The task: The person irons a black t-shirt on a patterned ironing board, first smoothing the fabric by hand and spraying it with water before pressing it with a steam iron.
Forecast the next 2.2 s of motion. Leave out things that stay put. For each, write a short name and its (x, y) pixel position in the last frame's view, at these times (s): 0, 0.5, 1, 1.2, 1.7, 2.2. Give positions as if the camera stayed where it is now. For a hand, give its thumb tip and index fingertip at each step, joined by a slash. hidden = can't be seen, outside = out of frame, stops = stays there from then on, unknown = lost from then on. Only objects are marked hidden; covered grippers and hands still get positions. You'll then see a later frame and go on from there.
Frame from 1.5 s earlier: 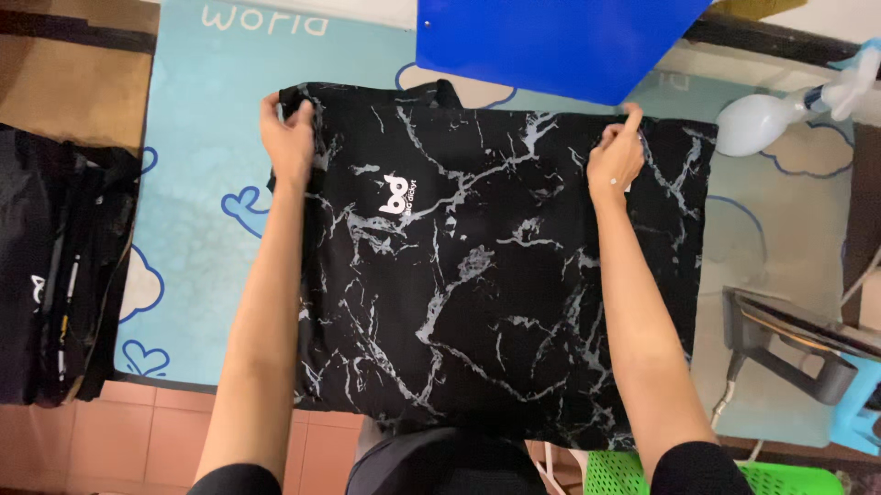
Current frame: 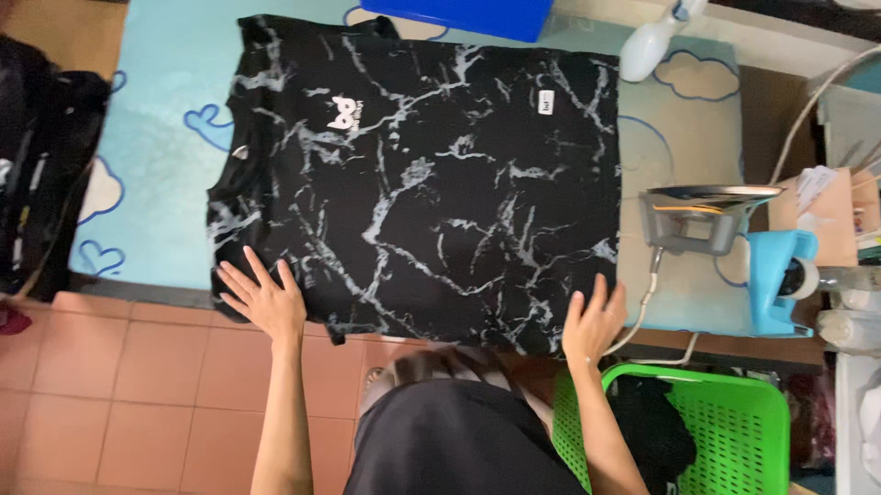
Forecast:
black marble-patterned t-shirt: (427, 190) (422, 198) (416, 233) (410, 240) (409, 259) (400, 325)
left hand: (285, 264)/(248, 251) (236, 288)/(224, 296) (218, 322)/(212, 329) (216, 358)/(209, 367) (223, 385)/(220, 389) (128, 461)/(108, 472)
right hand: (578, 293)/(600, 274) (582, 308)/(618, 319) (586, 347)/(594, 353) (582, 356)/(590, 362) (584, 373)/(581, 366) (675, 424)/(666, 382)

